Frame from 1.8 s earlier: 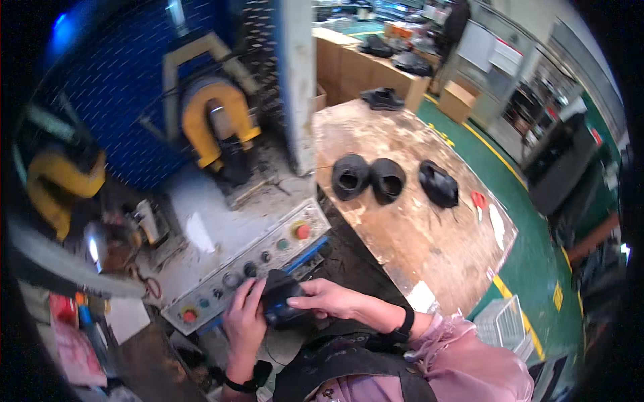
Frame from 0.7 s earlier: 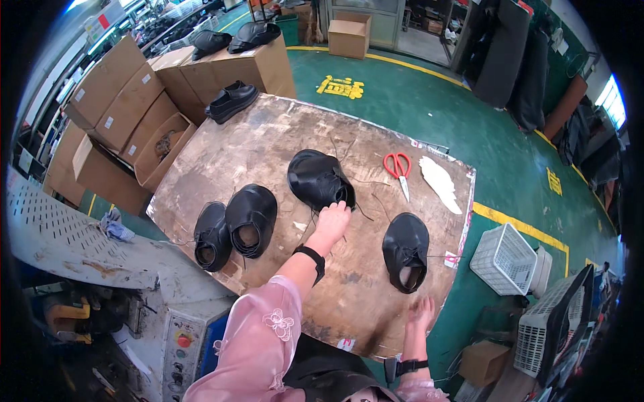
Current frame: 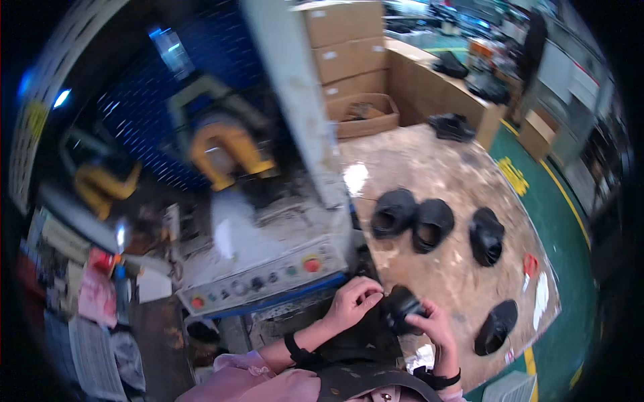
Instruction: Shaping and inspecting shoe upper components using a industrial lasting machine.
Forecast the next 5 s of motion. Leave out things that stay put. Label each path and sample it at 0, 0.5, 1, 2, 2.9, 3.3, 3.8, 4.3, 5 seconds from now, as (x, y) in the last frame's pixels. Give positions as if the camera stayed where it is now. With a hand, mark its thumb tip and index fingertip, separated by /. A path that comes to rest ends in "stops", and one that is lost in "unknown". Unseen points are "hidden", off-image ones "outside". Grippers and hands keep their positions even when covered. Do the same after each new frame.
black leather shoe upper: (252, 187) (252, 187) (252, 187) (252, 187) (252, 187) (252, 187) (252, 187) (252, 187) (278, 268)
black leather shoe upper: (399, 309) (211, 327) (146, 248) (153, 256) (187, 234) (196, 214) (189, 208) (174, 233) (174, 233)
left hand: (383, 300)/(384, 291) (219, 337)/(224, 327) (123, 217)/(128, 219) (114, 235)/(134, 224) (175, 259)/(180, 254) (191, 243)/(194, 241) (185, 235)/(187, 231) (197, 269)/(202, 266) (242, 261)/(245, 246)
right hand: (406, 318)/(409, 311) (231, 333)/(237, 327) (133, 202)/(136, 207) (201, 246)/(197, 252) (217, 250)/(222, 242) (220, 234)/(227, 226) (218, 220)/(220, 215) (204, 238)/(204, 240) (330, 268)/(322, 257)

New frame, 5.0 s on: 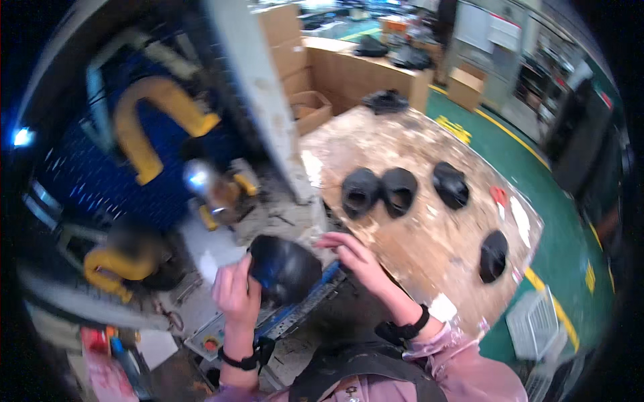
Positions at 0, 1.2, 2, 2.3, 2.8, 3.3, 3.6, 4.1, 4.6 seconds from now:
black leather shoe upper: (285, 269) (495, 253) stops
black leather shoe upper: (451, 185) (451, 185) (464, 198) (451, 260) (310, 336) (242, 215) (248, 218) (249, 228) (253, 227)
left hand: (247, 275)/(248, 257) (488, 282)/(492, 279) (462, 229)/(460, 225) (443, 264)/(441, 263) (310, 355)/(311, 341) (191, 212)/(199, 212) (188, 175)/(194, 178) (185, 152)/(212, 160) (196, 189)/(215, 168)
right hand: (338, 247)/(323, 242) (493, 308)/(491, 306) (474, 267)/(474, 262) (451, 271)/(447, 266) (327, 354)/(330, 338) (238, 177)/(241, 177) (223, 155)/(229, 160) (253, 190)/(254, 192) (279, 229)/(269, 228)

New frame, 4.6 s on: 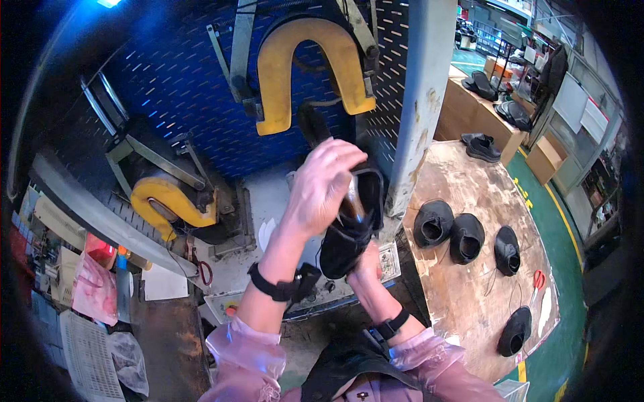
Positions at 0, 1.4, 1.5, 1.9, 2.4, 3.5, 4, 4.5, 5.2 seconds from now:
black leather shoe upper: (209, 230) (209, 230) (209, 230) (209, 230) (209, 230) (441, 322) (522, 343) (521, 328) (518, 324)
black leather shoe upper: (352, 226) (350, 173) (345, 173) (341, 182) (340, 190) (332, 187) stops
left hand: (349, 176)/(358, 157) (328, 208)/(326, 199) (326, 202)/(325, 194) (322, 199)/(324, 196) (282, 270)/(284, 265) (412, 342)/(418, 334) (494, 361)/(501, 362) (499, 346)/(500, 347) (505, 290)/(512, 286)
right hand: (363, 233)/(353, 227) (344, 196)/(352, 186) (339, 186)/(349, 177) (343, 184)/(342, 181) (361, 195)/(354, 200) (443, 345)/(446, 348) (493, 392)/(493, 389) (481, 393)/(479, 391) (498, 347)/(503, 345)

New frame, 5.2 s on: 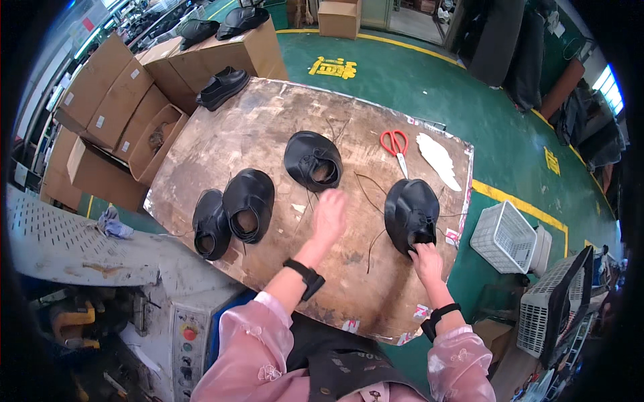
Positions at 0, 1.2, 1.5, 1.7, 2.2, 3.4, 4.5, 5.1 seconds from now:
black leather shoe upper: (412, 216) (407, 233) stops
black leather shoe upper: (313, 161) (241, 358) outside outside (140, 392) (120, 376) (113, 348) (124, 360)
left hand: (345, 211)/(350, 199) (229, 384)/(226, 373) outside outside unknown
right hand: (411, 255)/(415, 248) (255, 395)/(246, 381) outside outside (98, 385)/(101, 386) (135, 357)/(133, 348) (130, 350)/(128, 341) (129, 346)/(127, 338)

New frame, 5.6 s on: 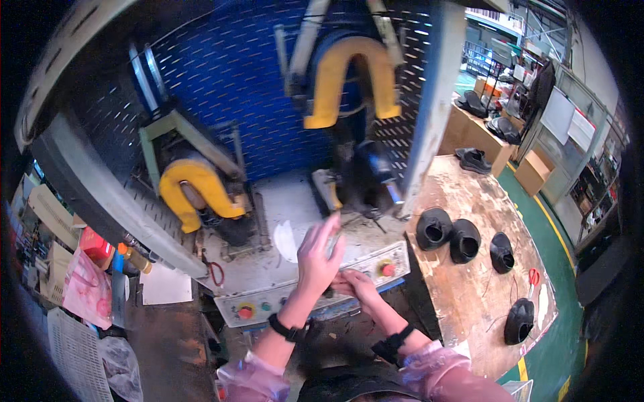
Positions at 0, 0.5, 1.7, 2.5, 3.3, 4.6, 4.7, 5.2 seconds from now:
black leather shoe upper: (368, 181) (455, 276) (535, 282) (545, 308) (534, 314) (521, 316) stops
black leather shoe upper: (501, 252) (501, 252) (501, 252) (501, 252) (501, 252) (411, 325) (394, 326) (374, 305)
left hand: (334, 237)/(327, 221) (415, 271)/(430, 251) (489, 271)/(490, 283) (528, 283)/(526, 292) (518, 343)/(521, 340) (413, 325)/(413, 313) (390, 330)/(389, 322) (372, 316)/(374, 304)
right hand: (343, 272)/(335, 274) (475, 264)/(459, 257) (527, 316)/(524, 306) (535, 329)/(535, 324) (520, 338)/(526, 335) (421, 333)/(421, 327) (408, 324)/(403, 323) (388, 308)/(381, 300)

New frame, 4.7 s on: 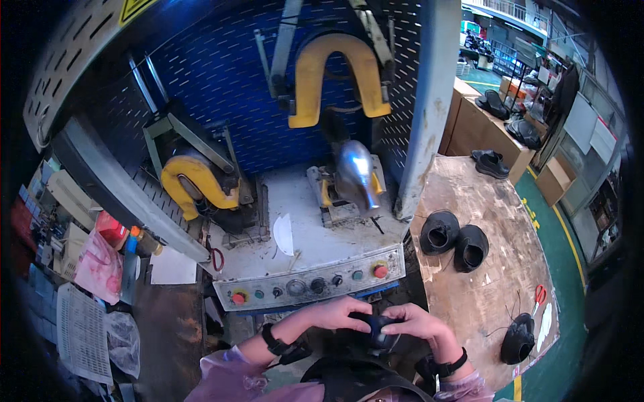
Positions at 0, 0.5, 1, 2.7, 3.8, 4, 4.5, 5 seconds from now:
black leather shoe upper: (374, 330) (357, 307) (352, 192) (367, 187) (365, 182) (361, 177) (357, 190) (363, 189)
left hand: (366, 335)/(368, 326) (347, 318)/(352, 306) (342, 169)/(347, 158) (355, 205)/(360, 179) (336, 209)/(335, 205) (349, 194)/(348, 191) (334, 198)/(333, 192) (225, 277)/(229, 274)
right hand: (382, 332)/(380, 330) (364, 312)/(359, 303) (390, 162)/(385, 162) (368, 218)/(367, 214) (356, 197)/(362, 191) (370, 186)/(374, 184) (355, 189)/(356, 189) (364, 189)/(357, 191)

